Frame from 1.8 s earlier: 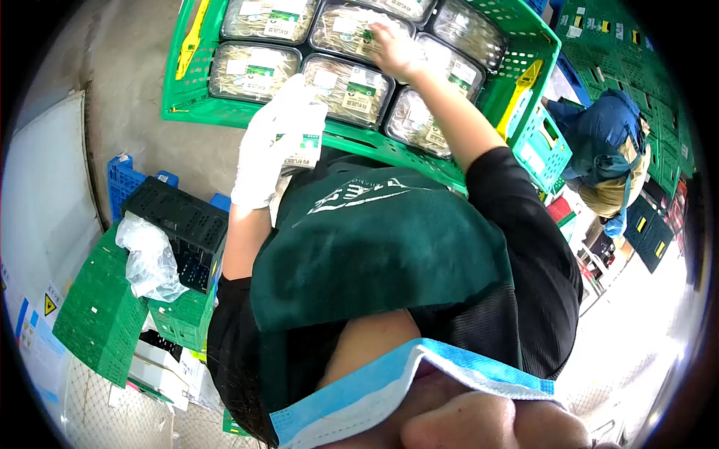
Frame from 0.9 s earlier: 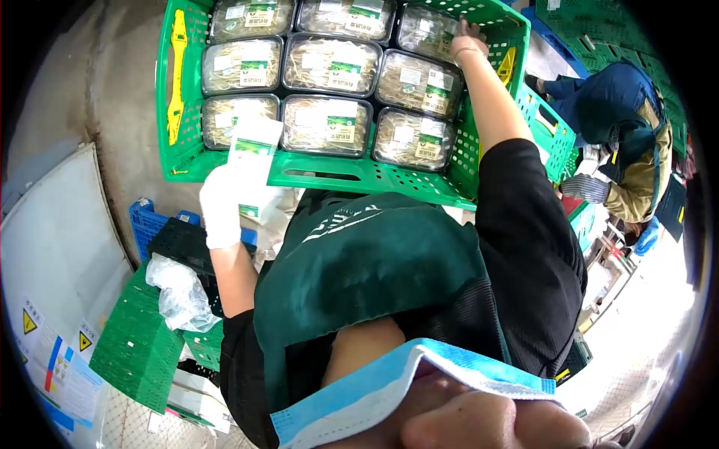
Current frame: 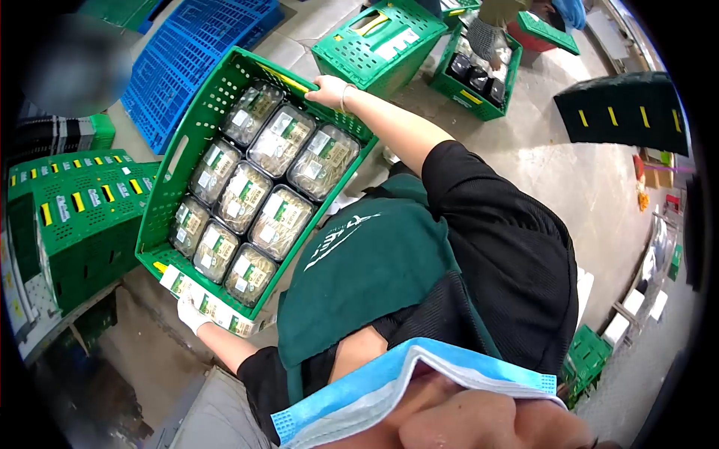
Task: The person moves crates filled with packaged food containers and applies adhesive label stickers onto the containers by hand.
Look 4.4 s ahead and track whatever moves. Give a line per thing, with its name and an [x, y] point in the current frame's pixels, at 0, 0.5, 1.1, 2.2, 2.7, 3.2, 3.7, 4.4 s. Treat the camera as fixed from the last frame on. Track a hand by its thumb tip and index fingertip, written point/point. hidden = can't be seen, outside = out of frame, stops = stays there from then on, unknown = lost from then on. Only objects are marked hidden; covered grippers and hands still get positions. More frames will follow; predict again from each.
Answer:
green crate of sprout containers: [256, 191] [237, 210] [262, 166] hidden hidden [50, 324] stops
green crate of sprout containers: hidden hidden hidden [77, 337] [80, 355] [87, 352] [83, 369] [84, 376]
strip of label stickers: [208, 303] [204, 300] [185, 330] [210, 440] [144, 402] [84, 372] [97, 401] [100, 400]
left hand: [187, 292]/[189, 288] [184, 293]/[186, 286] [166, 325]/[163, 319] [207, 448]/[211, 448] [138, 406]/[138, 403] [75, 369]/[76, 367] [90, 397]/[91, 396] [95, 397]/[95, 395]
right hand: [306, 100]/[314, 93] [336, 99]/[351, 91] [320, 139]/[341, 108] [56, 311]/[58, 305] [59, 338]/[61, 340] [78, 355]/[77, 352] [75, 354]/[76, 350] [69, 361]/[70, 355]

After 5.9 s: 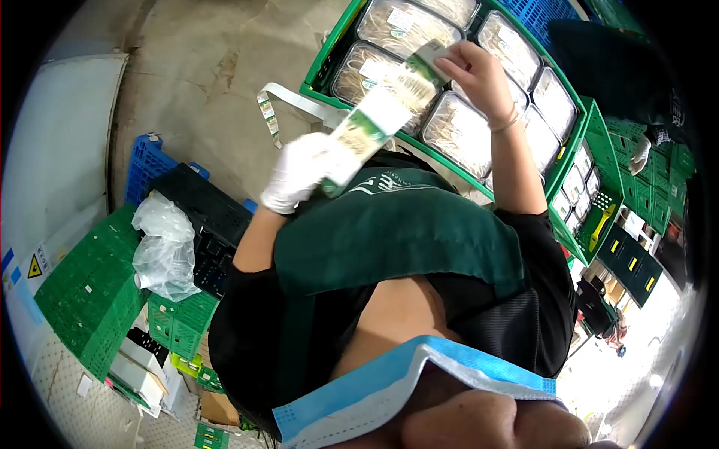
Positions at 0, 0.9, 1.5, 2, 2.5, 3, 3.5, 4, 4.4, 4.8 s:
strip of label stickers: [359, 137] [393, 136] [407, 133] [391, 121] [488, 150] [470, 160] [491, 183] [463, 196] [462, 186] [394, 164]
green and white label sticker: [425, 65] [427, 72] [418, 44] [418, 44] [418, 44] hidden hidden hidden hidden hidden
green and white label sticker: hidden hidden [439, 101] outside [505, 17] hidden hidden hidden hidden hidden
green and white label sticker: hidden hidden hidden hidden [508, 131] [537, 65] [539, 77] [539, 77] hidden hidden
green and white label sticker: hidden hidden hidden hidden hidden [466, 137] [503, 148] [501, 97] stops
green and white label sticker: hidden hidden hidden hidden hidden hidden hidden [476, 167] [491, 148] [494, 139]
left hand: [338, 151]/[337, 147] [383, 149]/[379, 145] [404, 128]/[403, 121] [378, 123]/[378, 114] [493, 129]/[490, 123] [469, 160]/[463, 155] [488, 177]/[483, 172] [459, 180]/[456, 166] [454, 187]/[452, 176] [372, 179]/[371, 171]
right hand: [427, 73]/[434, 65] [434, 69]/[440, 57] [436, 117]/[433, 101] outside [505, 135]/[505, 126] [529, 69]/[544, 56] [526, 153]/[525, 148] [499, 178]/[499, 150] [510, 149]/[509, 144] [503, 143]/[511, 135]

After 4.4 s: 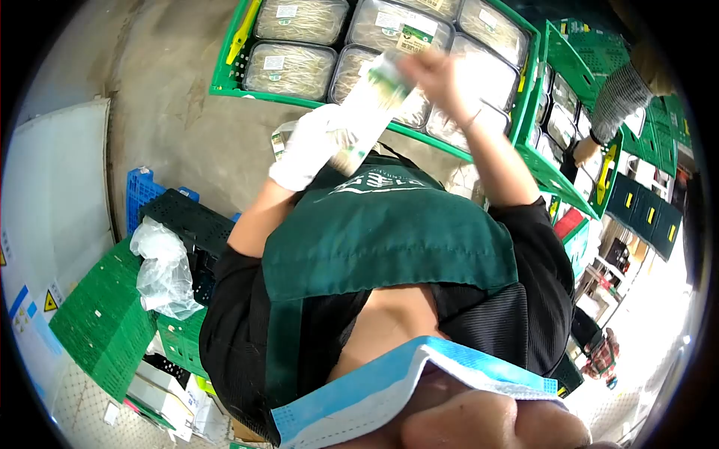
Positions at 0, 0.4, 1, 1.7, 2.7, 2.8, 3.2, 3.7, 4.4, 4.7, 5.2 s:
strip of label stickers: [359, 129] [290, 131] [453, 177] [471, 182] [442, 151] [441, 148] [473, 155] [342, 138] [244, 138] [230, 139] [244, 131]
green and white label sticker: [388, 79] [409, 76] [431, 95] [431, 95] hidden hidden hidden hidden hidden hidden hidden
green and white label sticker: hidden [311, 108] [461, 154] [556, 124] [484, 128] [484, 128] [484, 128] [484, 128] hidden hidden hidden
green and white label sticker: hidden hidden hidden hidden [455, 132] [452, 133] [480, 141] [507, 36] hidden hidden hidden
green and white label sticker: hidden hidden hidden hidden hidden hidden hidden [340, 110] [254, 125] [270, 70] [298, 74]
left hand: [347, 132]/[346, 122] [268, 151]/[270, 145] [437, 173]/[438, 154] [469, 169]/[469, 154] [440, 140]/[438, 130] [436, 141]/[435, 130] [467, 144]/[468, 137] [330, 157]/[328, 150] [245, 143]/[249, 129] [217, 151]/[219, 145] [239, 122]/[242, 109]
right hand: [403, 68]/[408, 66] [416, 74]/[427, 64] [487, 169]/[488, 152] [562, 145]/[563, 129] [508, 73]/[515, 63] [499, 77]/[509, 65] [495, 132]/[494, 122] [509, 28]/[518, 17] [264, 119]/[263, 104] [273, 60]/[282, 51] [261, 99]/[259, 87]

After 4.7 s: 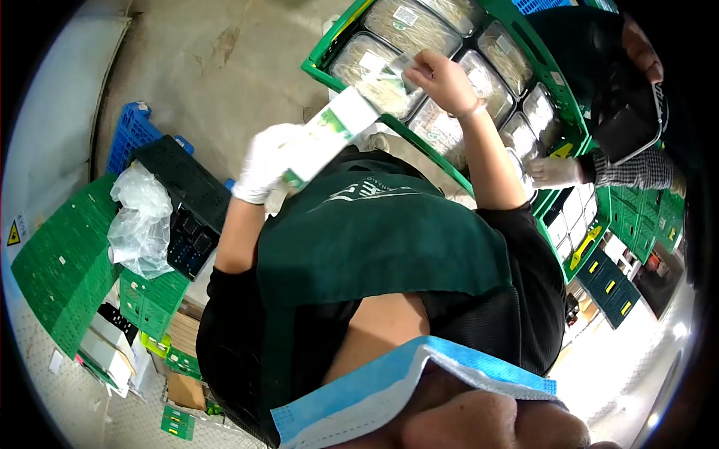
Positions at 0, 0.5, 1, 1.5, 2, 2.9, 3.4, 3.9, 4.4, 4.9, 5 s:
strip of label stickers: [324, 137] [354, 141] [354, 101] [409, 99] [342, 100] [462, 133] [469, 165] [436, 197] [396, 190] [464, 215] [476, 221]
green and white label sticker: hidden [370, 116] [420, 36] [421, 39] [421, 39] [421, 39] [421, 39] [421, 39] hidden hidden hidden
green and white label sticker: hidden hidden [366, 80] [402, 96] [453, 7] [453, 7] hidden hidden hidden hidden hidden
green and white label sticker: hidden hidden hidden hidden [345, 94] [519, 70] [524, 78] [524, 78] hidden hidden hidden
green and white label sticker: hidden hidden hidden hidden hidden [467, 118] [497, 136] [496, 109] stops
green and white label sticker: hidden hidden hidden hidden hidden hidden hidden [453, 169] [458, 144] stops
green and white label sticker: hidden hidden hidden hidden hidden hidden hidden hidden [408, 174] [477, 208] [491, 211]
left hand: [305, 145]/[305, 137] [348, 127]/[350, 111] [339, 111]/[340, 104] [403, 85]/[398, 79] [339, 98]/[337, 84] [454, 125]/[450, 119] [463, 156]/[456, 156] [432, 175]/[432, 167] [393, 193]/[390, 187] [475, 203]/[471, 195] [484, 212]/[473, 206]
right hand: [403, 76]/[411, 70] [392, 120]/[389, 104] [425, 36]/[436, 21] [440, 68]/[440, 61] [434, 25]/[445, 10] [518, 71]/[529, 61] [510, 137]/[510, 131] [474, 179]/[475, 163] [470, 144]/[482, 131] [484, 217]/[488, 208] [493, 218]/[498, 209]

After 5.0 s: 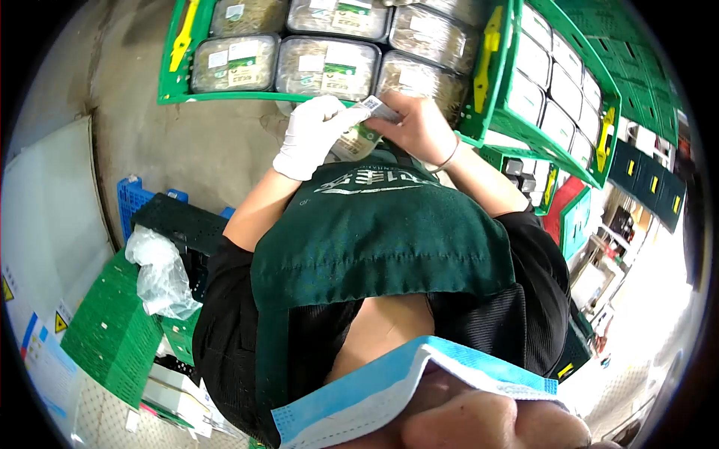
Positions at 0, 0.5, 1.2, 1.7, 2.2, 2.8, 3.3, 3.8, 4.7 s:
strip of label stickers: [354, 137] [351, 113] [371, 92] [376, 87] [313, 66] [223, 78] [164, 68] [178, 117] [267, 70]
green and white label sticker: [371, 114] [434, 91] stops
green and white label sticker: hidden [364, 95] [446, 40] stops
green and white label sticker: hidden hidden [398, 67] [396, 61] outside hidden hidden hidden hidden
green and white label sticker: hidden hidden hidden hidden [308, 76] [252, 77] outside stops
green and white label sticker: hidden hidden hidden hidden hidden hidden [170, 70] [248, 8] [248, 5]
green and white label sticker: hidden hidden hidden hidden hidden hidden hidden [189, 89] outside
left hand: [357, 121]/[341, 121] [345, 114]/[346, 106] [354, 100]/[354, 92] [381, 69]/[378, 61] [318, 62]/[320, 53] [218, 77]/[219, 71] [156, 74]/[165, 59] [170, 113]/[177, 108] [251, 66]/[255, 62]
right hand: [375, 122]/[381, 108] [440, 92]/[450, 65] [455, 40]/[461, 25] [409, 71]/[406, 64] outside [228, 35]/[231, 29] outside [249, 3]/outside outside

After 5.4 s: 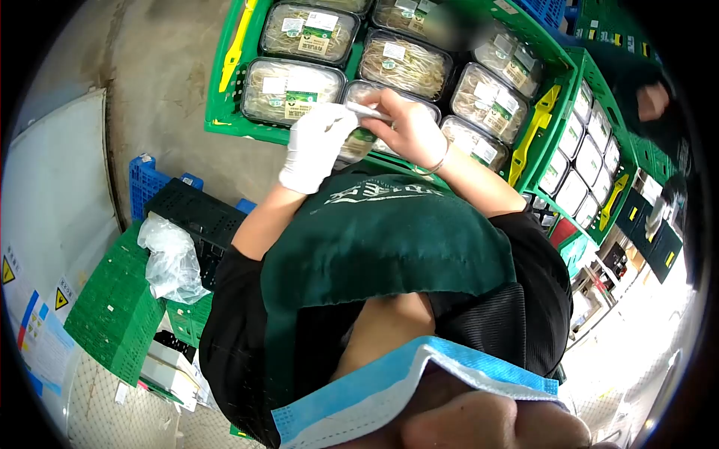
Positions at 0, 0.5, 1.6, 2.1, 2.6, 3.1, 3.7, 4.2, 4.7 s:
strip of label stickers: [356, 140] [270, 167] [440, 234] [589, 256] [600, 264] [441, 301] [272, 245] [232, 219] [271, 176]
black sprout container with clear lid: [292, 92] [292, 92] [363, 112] [606, 246] [607, 258] [601, 222] hidden hidden hidden
black sprout container with clear lid: [391, 112] [391, 112] [475, 214] [619, 224] [623, 273] hidden hidden hidden hidden
green and white label sticker: [364, 118] [413, 68] hidden hidden hidden hidden hidden hidden hidden
left hand: [351, 124]/[352, 115] [262, 137]/[270, 124] [425, 215]/[435, 219] [630, 230]/[630, 224] [628, 244]/[629, 238] [410, 336]/[398, 313] [264, 239]/[238, 215] [230, 229]/[233, 225] [269, 186]/[277, 175]
right hand: [367, 122]/[369, 113] [427, 67]/[429, 44] [465, 218]/[481, 171] [612, 228]/[628, 224] [597, 269]/[624, 257] [590, 214]/[612, 200] [285, 234]/[279, 215] [305, 99]/[310, 77] [286, 180]/[277, 147]

